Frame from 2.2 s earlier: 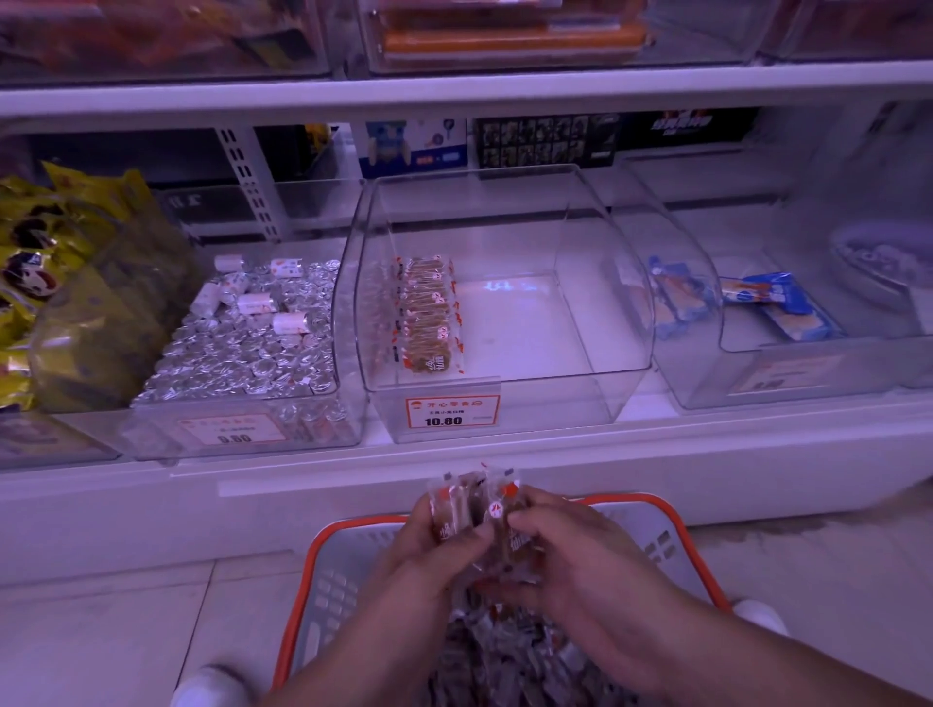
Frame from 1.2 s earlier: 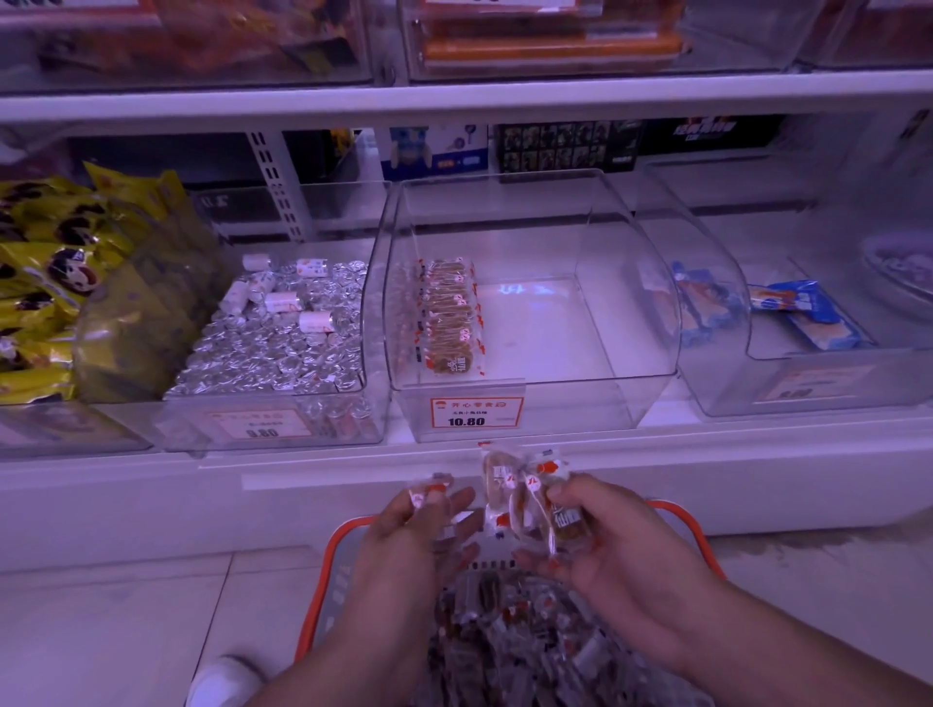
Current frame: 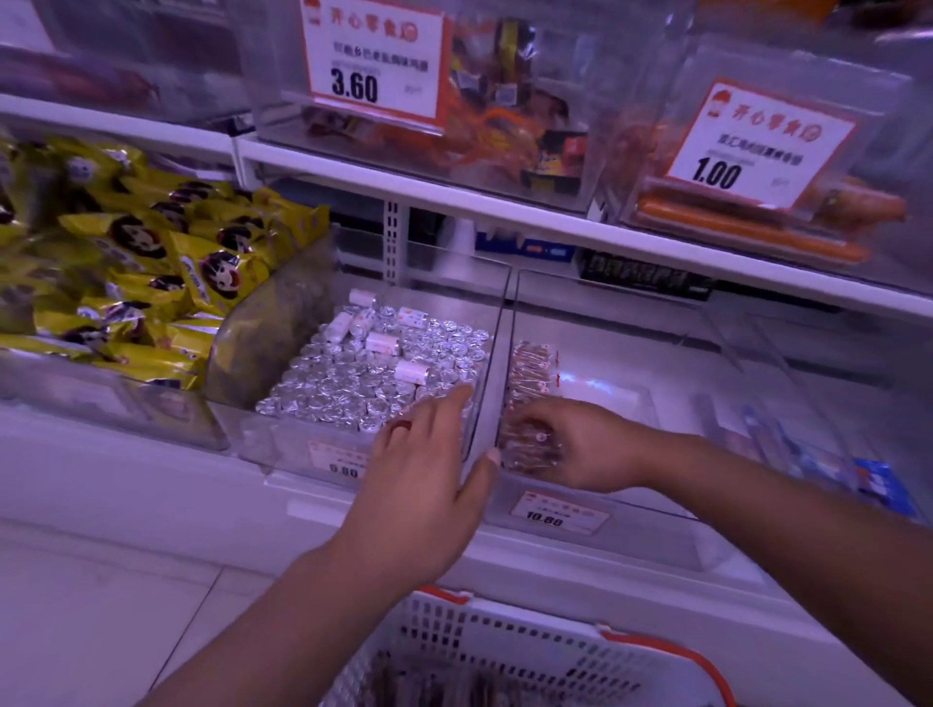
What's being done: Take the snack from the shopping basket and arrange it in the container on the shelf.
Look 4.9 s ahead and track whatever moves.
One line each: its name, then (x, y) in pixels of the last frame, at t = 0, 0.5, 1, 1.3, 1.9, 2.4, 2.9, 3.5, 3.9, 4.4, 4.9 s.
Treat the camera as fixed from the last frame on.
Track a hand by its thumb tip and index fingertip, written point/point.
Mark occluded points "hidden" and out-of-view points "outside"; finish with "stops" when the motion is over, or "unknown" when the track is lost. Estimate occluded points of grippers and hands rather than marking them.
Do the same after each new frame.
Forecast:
left hand: (490, 445)/(470, 376) (493, 457)/(474, 385) (495, 462)/(476, 390) (497, 464)/(473, 394) (496, 466)/(475, 390) (493, 468)/(474, 391) (473, 466)/(487, 406) outside outside outside (471, 706)/(461, 705)
right hand: (519, 472)/(510, 430) (532, 474)/(511, 400) (549, 490)/(530, 437) (533, 480)/(526, 441) (535, 460)/(503, 423) (542, 467)/(507, 418) (645, 392)/(637, 372) outside outside outside outside

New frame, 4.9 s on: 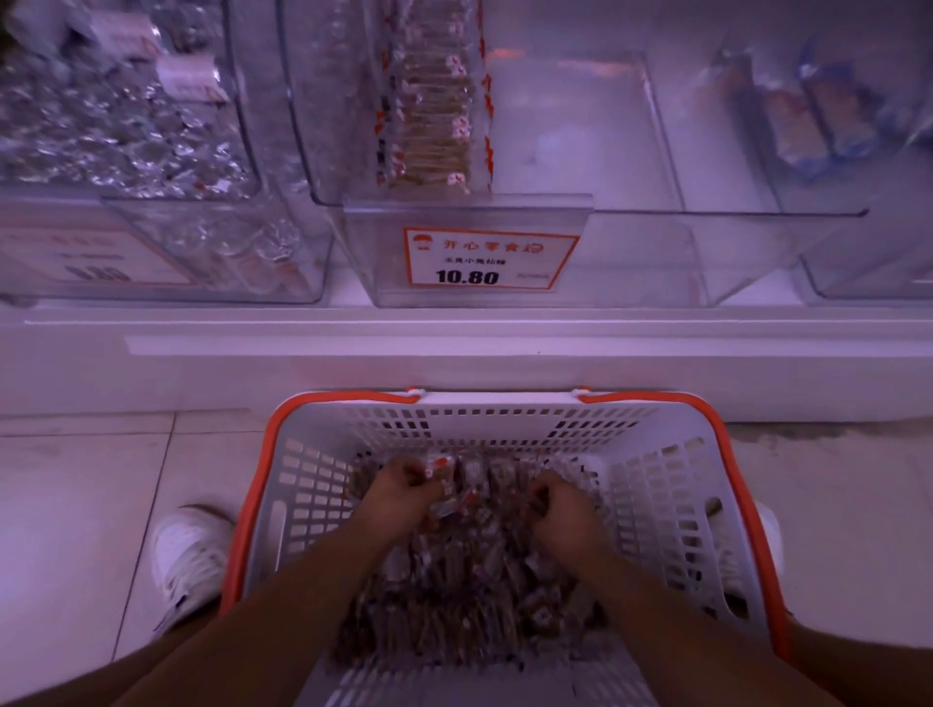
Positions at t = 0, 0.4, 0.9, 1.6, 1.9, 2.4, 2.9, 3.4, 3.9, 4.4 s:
bunch of clear-wrapped brown snacks: (469, 488) (499, 447) (533, 372) (545, 291) (843, 7) (747, 38) (699, 103) (478, 183) (436, 191) (435, 195)
left hand: (449, 483)/(439, 485) (475, 466)/(506, 469) (557, 326)/(544, 325) (589, 270)/(587, 226) outside (466, 216)/(466, 228) (416, 203)/(453, 200) (400, 201)/(420, 151) (397, 116)/(410, 107) (399, 173)/(399, 172)
right hand: (524, 515)/(530, 506) (542, 438)/(552, 439) (570, 414)/(572, 393) (544, 379)/(525, 217) (772, 102)/outside (722, 117)/outside (673, 173)/(696, 48) (524, 244)/(453, 215) (480, 214)/(415, 211) (453, 234)/(431, 222)

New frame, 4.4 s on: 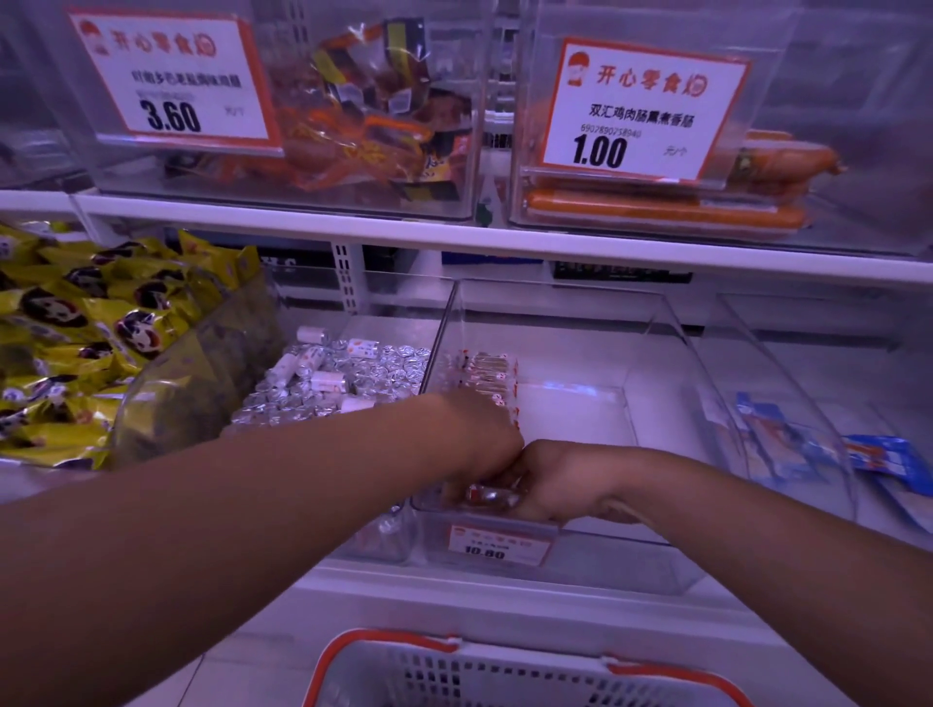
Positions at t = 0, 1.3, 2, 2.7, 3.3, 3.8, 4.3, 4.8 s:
bunch of clear-wrapped brown snacks: (493, 494) (479, 487) (471, 490) (486, 489) (501, 490) (499, 495) (496, 496) (466, 488)
left hand: (471, 475)/(471, 477) (456, 459)/(480, 437) (453, 460)/(476, 440) (466, 462)/(475, 450) (474, 492)/(478, 475) (488, 477)/(477, 476) (483, 456)/(481, 455) (430, 540)/(447, 459)
right hand: (504, 524)/(488, 509) (495, 510)/(484, 507) (469, 510)/(482, 507) (514, 510)/(504, 488) (514, 516)/(515, 514) (511, 501)/(512, 504) (526, 506)/(529, 519) (529, 476)/(536, 493)

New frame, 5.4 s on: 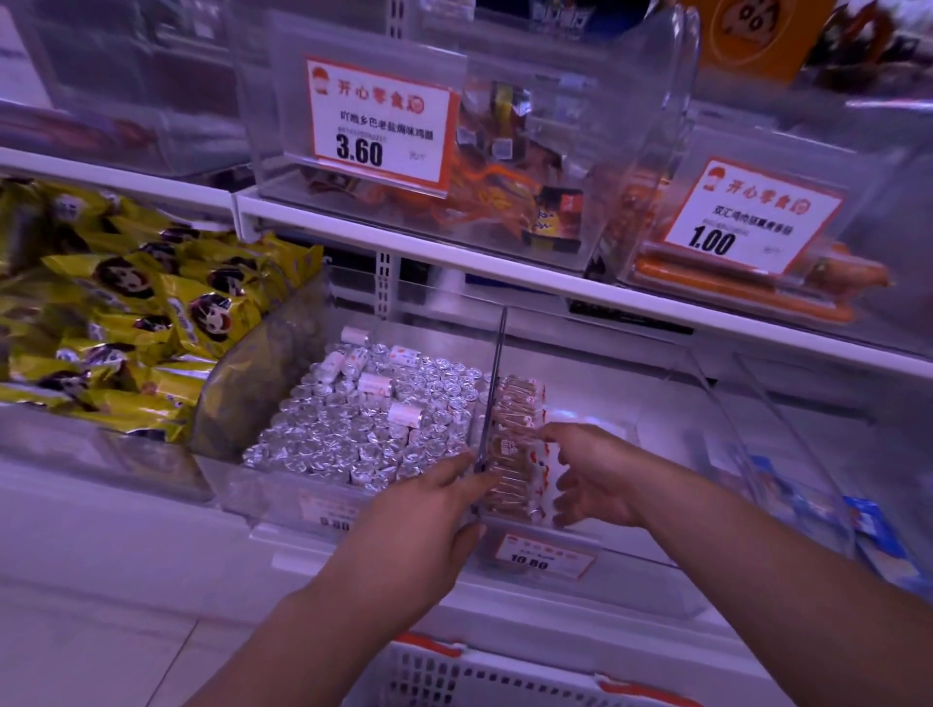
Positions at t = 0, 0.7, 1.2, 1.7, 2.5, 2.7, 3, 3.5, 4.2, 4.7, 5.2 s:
single clear-wrapped brown snack: hidden hidden (532, 430) (562, 397) stops
left hand: (478, 517)/(499, 461) (478, 522)/(504, 471) (505, 500)/(511, 450) (499, 486)/(514, 410) (499, 486)/(513, 412) (495, 483)/(506, 410) (494, 508)/(497, 455) outside outside outside outside
right hand: (527, 436)/(520, 452) (539, 524)/(548, 543) (536, 451)/(552, 429) (572, 399)/(579, 397) (583, 399)/(592, 406) (604, 399)/(606, 398) (657, 554)/(644, 549) outside outside outside outside

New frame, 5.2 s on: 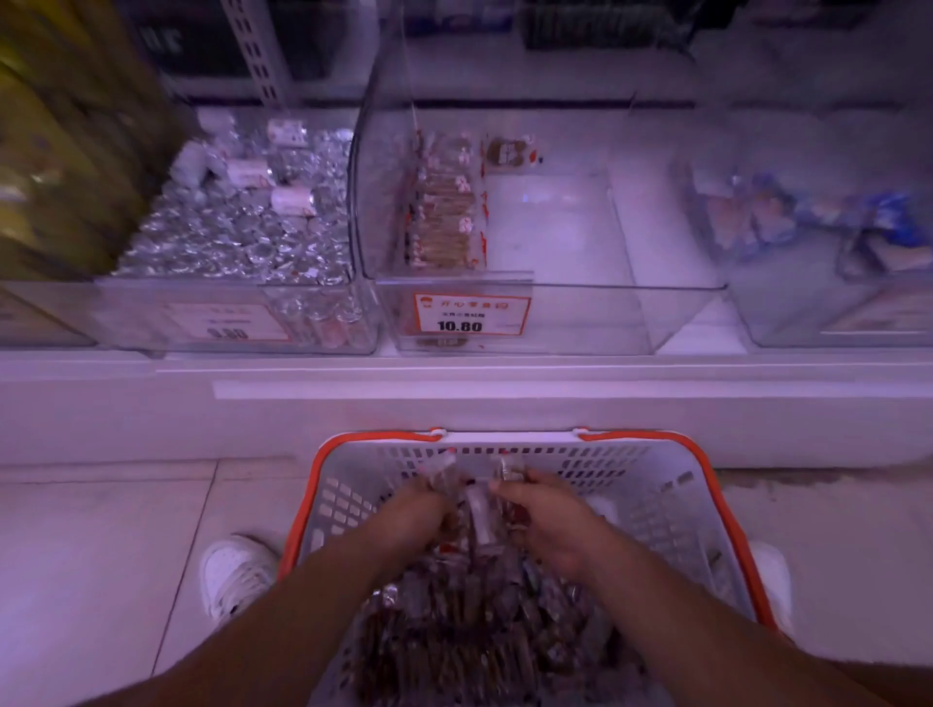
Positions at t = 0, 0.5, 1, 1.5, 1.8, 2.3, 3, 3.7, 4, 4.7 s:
bunch of clear-wrapped brown snacks: (475, 503) (555, 509) (534, 428) (584, 405) (522, 430) (516, 415) (520, 396) (543, 140) (505, 160) (512, 168)
left hand: (451, 524)/(466, 521) (514, 521)/(550, 420) (533, 411)/(550, 402) (513, 407)/(531, 402) (514, 411)/(484, 346) (531, 383)/(511, 334) (559, 379)/(541, 341) (396, 176)/(355, 102) (397, 198)/(348, 69) (396, 199)/(352, 71)
right hand: (486, 490)/(480, 479) (545, 521)/(542, 502) (523, 443)/(537, 403) (568, 411)/(598, 393) (520, 488)/(525, 424) (546, 421)/(508, 403) (542, 406)/(483, 403) (526, 155)/(566, 160) (513, 175)/(505, 157) (525, 182)/(515, 139)

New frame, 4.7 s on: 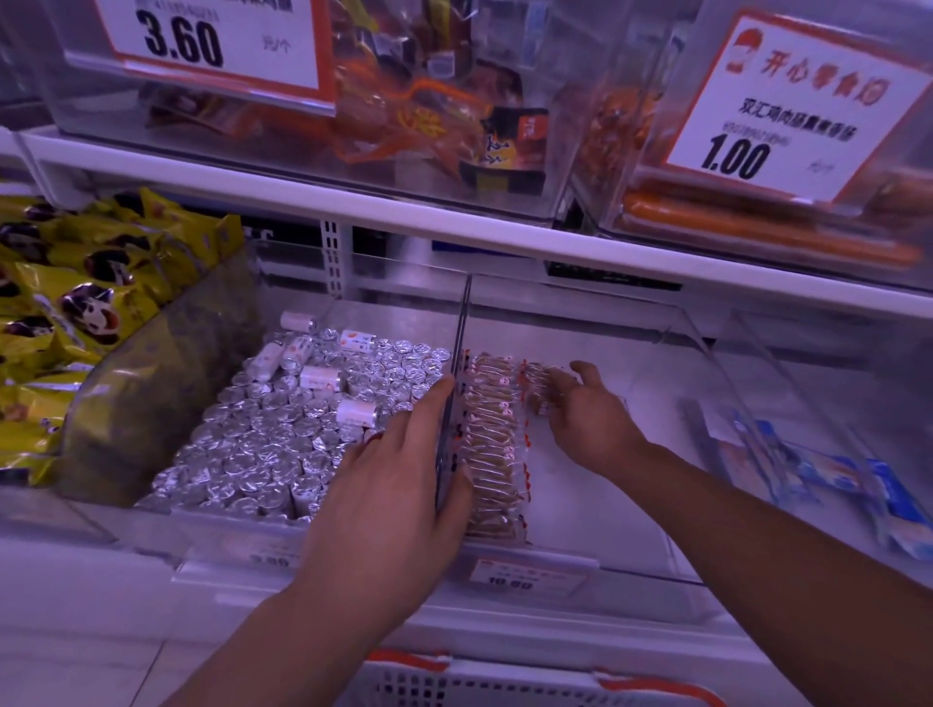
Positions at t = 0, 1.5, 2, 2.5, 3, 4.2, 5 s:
bunch of clear-wrapped brown snacks: hidden hidden hidden hidden outside outside (576, 420)
left hand: (473, 467)/(456, 365) outside/(575, 693) outside outside outside outside/(554, 700) (466, 449)/(438, 394)
right hand: (558, 408)/(550, 369) outside outside outside outside outside (568, 436)/(571, 428)

